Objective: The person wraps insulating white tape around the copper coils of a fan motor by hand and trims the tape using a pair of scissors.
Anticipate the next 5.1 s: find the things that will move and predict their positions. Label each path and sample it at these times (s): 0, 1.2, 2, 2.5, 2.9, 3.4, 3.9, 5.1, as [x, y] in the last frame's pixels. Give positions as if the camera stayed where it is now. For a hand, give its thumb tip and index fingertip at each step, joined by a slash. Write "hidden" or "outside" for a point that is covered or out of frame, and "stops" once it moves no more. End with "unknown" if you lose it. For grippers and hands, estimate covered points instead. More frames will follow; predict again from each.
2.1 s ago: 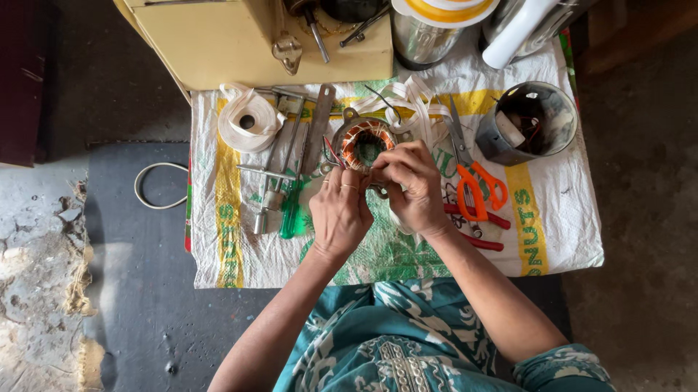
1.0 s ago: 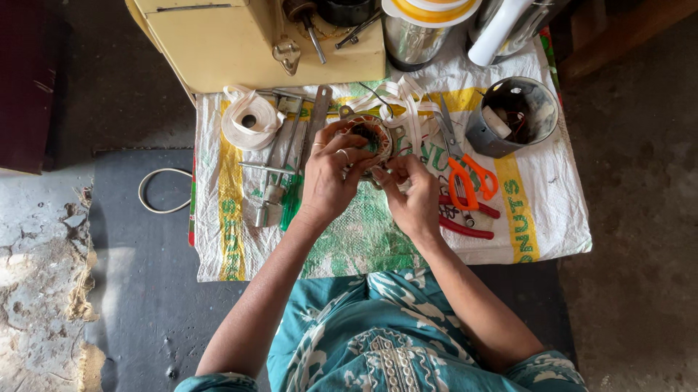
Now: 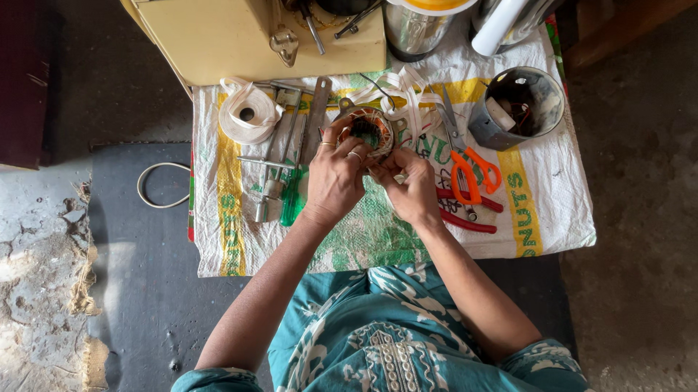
long strip of white insulating tape: [408, 100] [391, 189] [396, 204] [405, 211] [396, 194] [403, 197] [396, 197] [342, 195]
left hand: [364, 162]/[369, 151] [375, 177]/[381, 174] [352, 180]/[351, 170] [395, 220]/[401, 204] [346, 203]/[349, 195] [335, 222]/[332, 217] [407, 218]/[397, 208] [253, 244]/[255, 225]
right hand: [373, 171]/[377, 170] [389, 201]/[392, 189] [422, 204]/[420, 209] [405, 215]/[407, 212] [431, 203]/[424, 191] [449, 194]/[445, 189] [393, 197]/[401, 193] [430, 166]/[441, 169]

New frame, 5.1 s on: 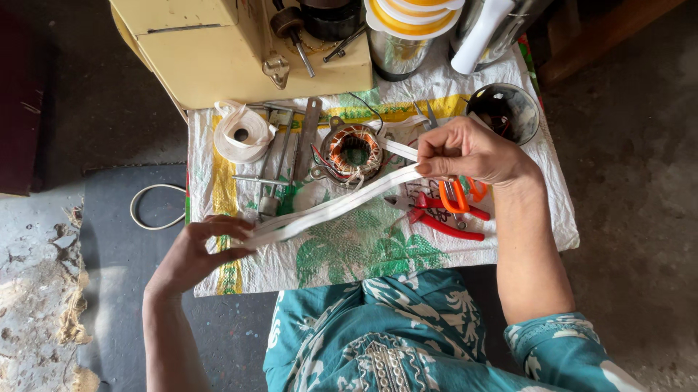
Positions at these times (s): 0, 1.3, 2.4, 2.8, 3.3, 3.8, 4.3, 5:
long strip of white insulating tape: [338, 205] [360, 227] [439, 196] [434, 214] [445, 213] [471, 223] [420, 260] [421, 261]
left hand: [251, 255]/[254, 236] [361, 215]/[350, 162] [426, 331]/[423, 316] [403, 142]/[397, 125] [392, 132]/[401, 114] [314, 89]/[314, 78] [380, 140]/[384, 119] [393, 173]/[391, 156]
right hand: [421, 174]/[431, 177] [395, 187]/[397, 178] [403, 121]/[422, 123] [411, 127]/[418, 123] [428, 123]/[436, 113] [473, 133]/[476, 123] [377, 186]/[399, 111] [421, 181]/[417, 147]

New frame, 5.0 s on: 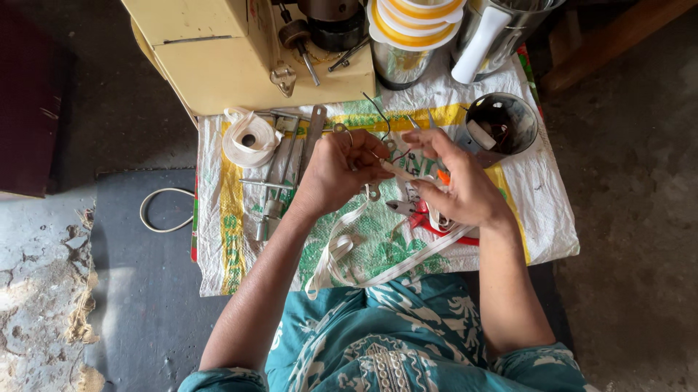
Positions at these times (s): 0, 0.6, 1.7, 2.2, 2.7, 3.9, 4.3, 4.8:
long strip of white insulating tape: [414, 259] [398, 264] [389, 268] [384, 269] [358, 239] [352, 237] stops
left hand: [387, 174]/[386, 157] [370, 195]/[373, 168] [358, 181]/[362, 161] [349, 185]/[360, 163] [358, 158]/[351, 160] [339, 149]/[339, 149] [349, 164]/[352, 161] [342, 158]/[342, 159]
right hand: [415, 182]/[410, 149] [388, 198]/[385, 197] [388, 193]/[392, 203] [381, 192]/[385, 202] [370, 186]/[377, 195] stops

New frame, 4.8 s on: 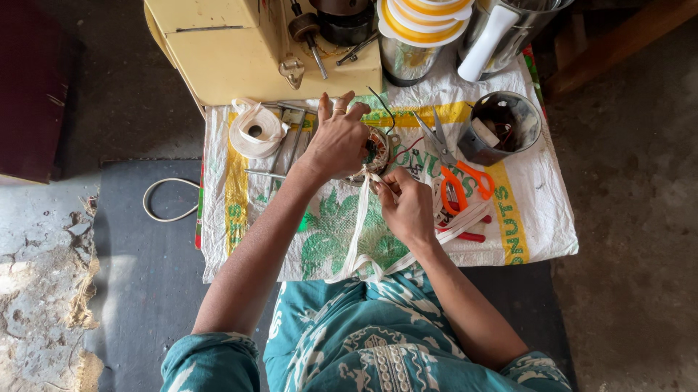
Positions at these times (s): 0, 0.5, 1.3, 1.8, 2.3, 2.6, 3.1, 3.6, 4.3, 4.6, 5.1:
long strip of white insulating tape: [360, 226] [360, 227] [358, 224] [441, 126] [361, 221] [361, 224] [403, 125] [365, 217] [374, 218] [373, 203] [376, 214]
left hand: [351, 151]/[352, 153] [357, 129]/[353, 129] [357, 163]/[343, 123] [355, 179]/[361, 154] [358, 178]/[359, 149] [357, 180]/[359, 154] [356, 181]/[360, 154] [359, 179]/[353, 137] [367, 178]/[356, 142] [364, 177]/[356, 138] [366, 177]/[354, 132]
right hand: [381, 184]/[384, 188] [383, 179]/[391, 181] [369, 113]/[368, 114] [577, 46]/[583, 53] [383, 157]/[376, 151] [377, 151]/[373, 150] [467, 33]/[476, 43] [371, 185]/[374, 155] [378, 146]/[374, 146] [358, 112]/[367, 118] [406, 101]/[402, 81]

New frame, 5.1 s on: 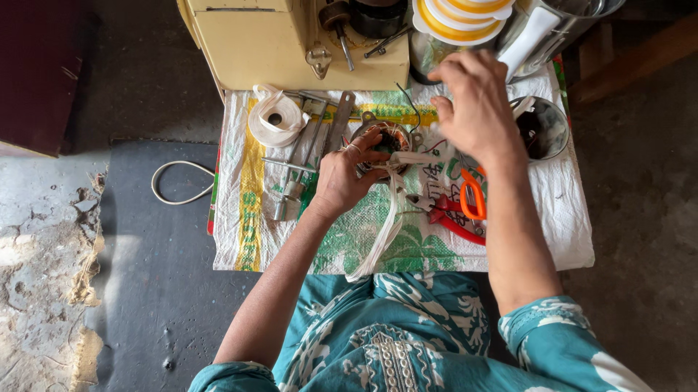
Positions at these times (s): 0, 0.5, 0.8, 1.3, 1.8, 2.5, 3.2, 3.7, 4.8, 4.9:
long strip of white insulating tape: [393, 212] [393, 220] [393, 216] [392, 212] [389, 180] [391, 188] [386, 180] [386, 178] [391, 175] [392, 172]
left hand: [385, 174]/[376, 127] [388, 174]/[377, 121] [391, 189]/[382, 188] [394, 200]/[389, 198] [383, 214]/[385, 214] [373, 210]/[373, 213] [375, 214]/[376, 219] [366, 203]/[370, 213] stops
right hand: [434, 98]/[432, 77] [409, 150]/[406, 150] [393, 152]/[397, 151] [389, 137]/[397, 138] [402, 76]/[413, 85] [386, 166]/[382, 141] [384, 117]/[395, 119] [386, 61]/[395, 66] [393, 204]/[394, 206] [399, 192]/[400, 194]

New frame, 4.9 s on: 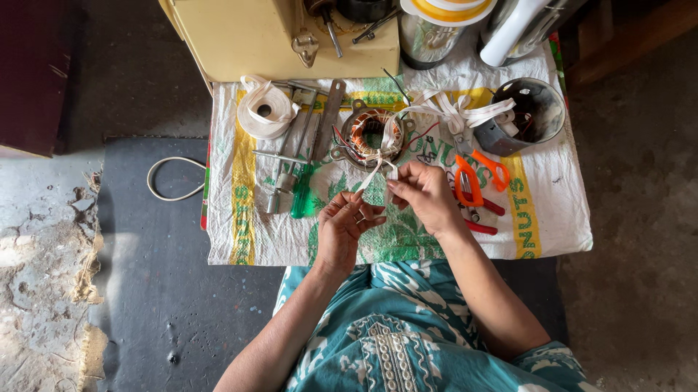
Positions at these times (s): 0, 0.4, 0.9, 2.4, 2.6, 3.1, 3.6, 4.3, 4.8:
left hand: [355, 195]/[360, 206] [367, 186]/[358, 195] [381, 179]/[391, 185] [380, 183]/[379, 187] [381, 183]/[378, 187] [381, 182]/[377, 178] [383, 179]/[378, 181] [381, 178]/[379, 174] [375, 179]/[373, 174]
right hand: [390, 183]/[391, 185] [407, 147]/[403, 136] [384, 140]/[379, 142] [379, 141]/[368, 141] [381, 144]/[377, 146] [368, 132]/[363, 139] [373, 146]/[373, 136] [368, 135]/[370, 131] [372, 122]/[377, 123]

